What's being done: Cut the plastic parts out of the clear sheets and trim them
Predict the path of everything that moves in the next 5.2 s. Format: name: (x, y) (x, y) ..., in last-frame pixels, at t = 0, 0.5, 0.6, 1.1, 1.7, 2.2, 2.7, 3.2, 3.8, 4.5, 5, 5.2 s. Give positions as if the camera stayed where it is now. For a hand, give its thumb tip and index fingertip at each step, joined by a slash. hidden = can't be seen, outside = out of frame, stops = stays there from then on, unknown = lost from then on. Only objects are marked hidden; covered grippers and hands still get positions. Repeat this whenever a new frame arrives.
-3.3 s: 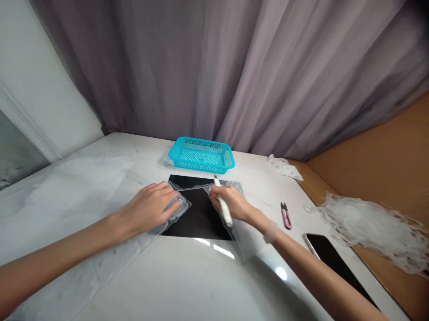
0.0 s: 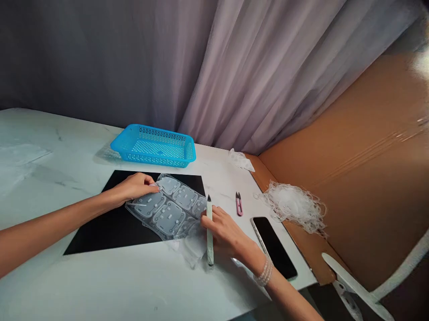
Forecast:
white craft knife: (210, 230) (224, 209) (222, 208) (237, 194) (222, 189) (215, 182) (205, 191) (201, 184) (191, 204) (178, 206) (193, 195) (183, 206)
clear molded plastic sheet: (169, 210) (151, 208) (154, 214) (156, 215) (156, 215) (154, 212) (147, 213) stops
left hand: (161, 188)/(153, 191) (101, 194)/(99, 181) (92, 212)/(93, 193) (155, 210)/(153, 206) (179, 188)/(177, 188) (174, 186)/(177, 183) (169, 202)/(183, 197) (169, 202)/(181, 199) (170, 203)/(181, 198) (169, 202)/(181, 197) stops
right hand: (209, 231)/(206, 233) (213, 203)/(219, 210) (210, 203)/(219, 208) (229, 180)/(219, 183) (209, 180)/(203, 183) (199, 178)/(197, 180) (187, 183)/(187, 183) (184, 182)/(181, 187) (182, 194)/(176, 194) (181, 193)/(175, 187) (180, 188)/(175, 185) (181, 193)/(177, 186)

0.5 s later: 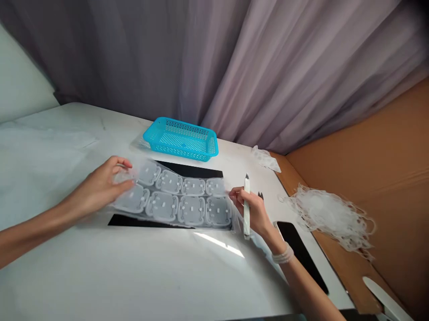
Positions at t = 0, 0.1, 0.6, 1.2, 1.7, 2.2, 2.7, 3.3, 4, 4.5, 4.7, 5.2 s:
white craft knife: (247, 207) (244, 206) (263, 194) (246, 187) (239, 179) (228, 187) (223, 179) (212, 198) (199, 198) (215, 189) (203, 198) (274, 186)
left hand: (135, 179)/(133, 167) (127, 193)/(128, 176) (179, 199)/(177, 195) (200, 180)/(198, 181) (196, 178)/(199, 175) (191, 193)/(204, 189) (191, 193)/(202, 191) (191, 194)/(202, 190) (191, 193)/(201, 189) (191, 192)/(202, 185) stops
right hand: (235, 199)/(241, 208) (232, 199)/(241, 206) (254, 177)/(243, 180) (233, 176)/(226, 178) (223, 173)/(220, 175) (209, 177)/(209, 176) (206, 176)/(202, 179) (203, 187)/(197, 186) (202, 186)/(197, 179) (202, 180)/(197, 178) (203, 185)/(198, 179) (256, 175)/(253, 173)

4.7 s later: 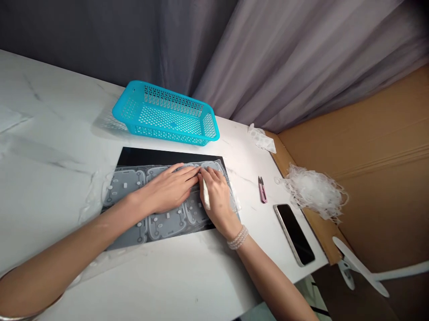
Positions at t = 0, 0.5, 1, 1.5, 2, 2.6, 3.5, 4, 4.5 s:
white craft knife: (206, 192) (282, 175) (268, 195) (256, 178) (250, 181) (258, 188) (272, 180) (253, 204) (242, 200)
translucent plastic part: hidden (242, 166) (207, 181) (204, 181) (191, 170) (197, 173) (185, 125) stops
left hand: (191, 187)/(201, 178) (189, 186)/(202, 176) (220, 157)/(224, 177) (228, 182)/(223, 182) (211, 162)/(209, 163) (198, 159)/(205, 166) (209, 211)/(216, 192) (208, 210)/(216, 203) (208, 211)/(214, 203)
right hand: (204, 178)/(197, 169) (264, 164)/(259, 160) (239, 182)/(226, 170) (229, 173)/(245, 177) (239, 167)/(250, 174) (225, 176)/(240, 181) (258, 161)/(244, 157) (228, 195)/(222, 195) (221, 192)/(216, 194)

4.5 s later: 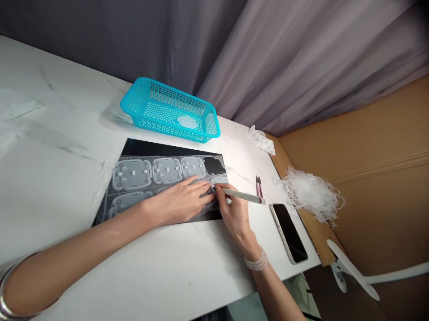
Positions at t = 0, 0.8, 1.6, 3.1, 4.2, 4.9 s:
white craft knife: (238, 194) (214, 215) (301, 254) (271, 192) (219, 106) (228, 172)
clear molded plastic sheet: (166, 187) (166, 187) (166, 187) (166, 187) (174, 190) (176, 187)
translucent plastic part: hidden hidden (216, 199) (208, 179) (209, 117) (186, 121)
left hand: (205, 204)/(211, 197) (202, 204)/(209, 199) (243, 187)/(239, 197) (207, 165)/(216, 167) (200, 167)/(204, 160) (185, 193)/(195, 175)
right hand: (219, 186)/(214, 188) (212, 197)/(204, 186) (251, 215)/(240, 202) (234, 176)/(252, 183) (216, 96)/(223, 103) (225, 162)/(228, 163)

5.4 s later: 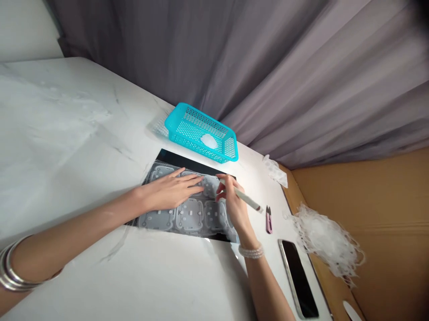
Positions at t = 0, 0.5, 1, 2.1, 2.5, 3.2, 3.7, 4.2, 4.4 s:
white craft knife: (242, 195) (227, 189) (219, 199) (276, 215) (260, 200) (258, 193) (258, 193) (246, 187) (242, 185)
translucent plastic part: hidden hidden hidden (225, 186) (207, 192) (194, 175) (208, 178) (197, 182) (201, 179)
left hand: (187, 194)/(205, 190) (189, 195)/(203, 194) (189, 195)/(202, 196) (226, 177)/(223, 188) (233, 193)/(227, 196) (210, 162)/(216, 164) (204, 165)/(207, 164) (199, 163)/(214, 172) (199, 164)/(211, 172)
right hand: (229, 176)/(217, 176) (209, 180)/(206, 187) (207, 187)/(203, 196) (250, 197)/(241, 186) (244, 181)/(240, 194) (243, 180)/(253, 194) (233, 182)/(248, 194) unknown

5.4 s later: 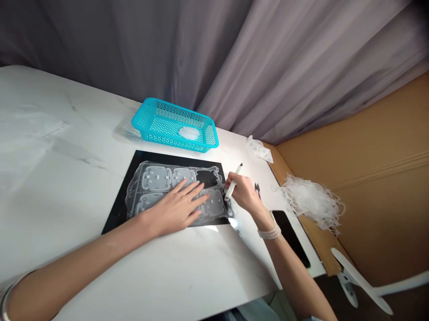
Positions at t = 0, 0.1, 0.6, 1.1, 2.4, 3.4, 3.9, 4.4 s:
white craft knife: (233, 182) (234, 169) (235, 191) (227, 208) (281, 203) (247, 195) stops
clear molded plastic sheet: (178, 193) (180, 191) (177, 189) (175, 190) (175, 190) (175, 190) (186, 195) (194, 196)
translucent plastic part: hidden hidden hidden hidden (239, 189) (217, 201) (203, 186) (203, 192)
left hand: (203, 210)/(211, 194) (205, 205)/(212, 189) (194, 212)/(203, 200) (194, 212)/(201, 203) (189, 211)/(202, 197) (225, 197)/(221, 202) (205, 182)/(206, 179) (196, 180)/(207, 181)
right hand: (227, 185)/(229, 186) (228, 174)/(229, 175) (228, 181)/(216, 182) (208, 199)/(203, 199) (257, 190)/(255, 187) (227, 188)/(241, 193) (241, 182)/(246, 190) (219, 187)/(236, 192)

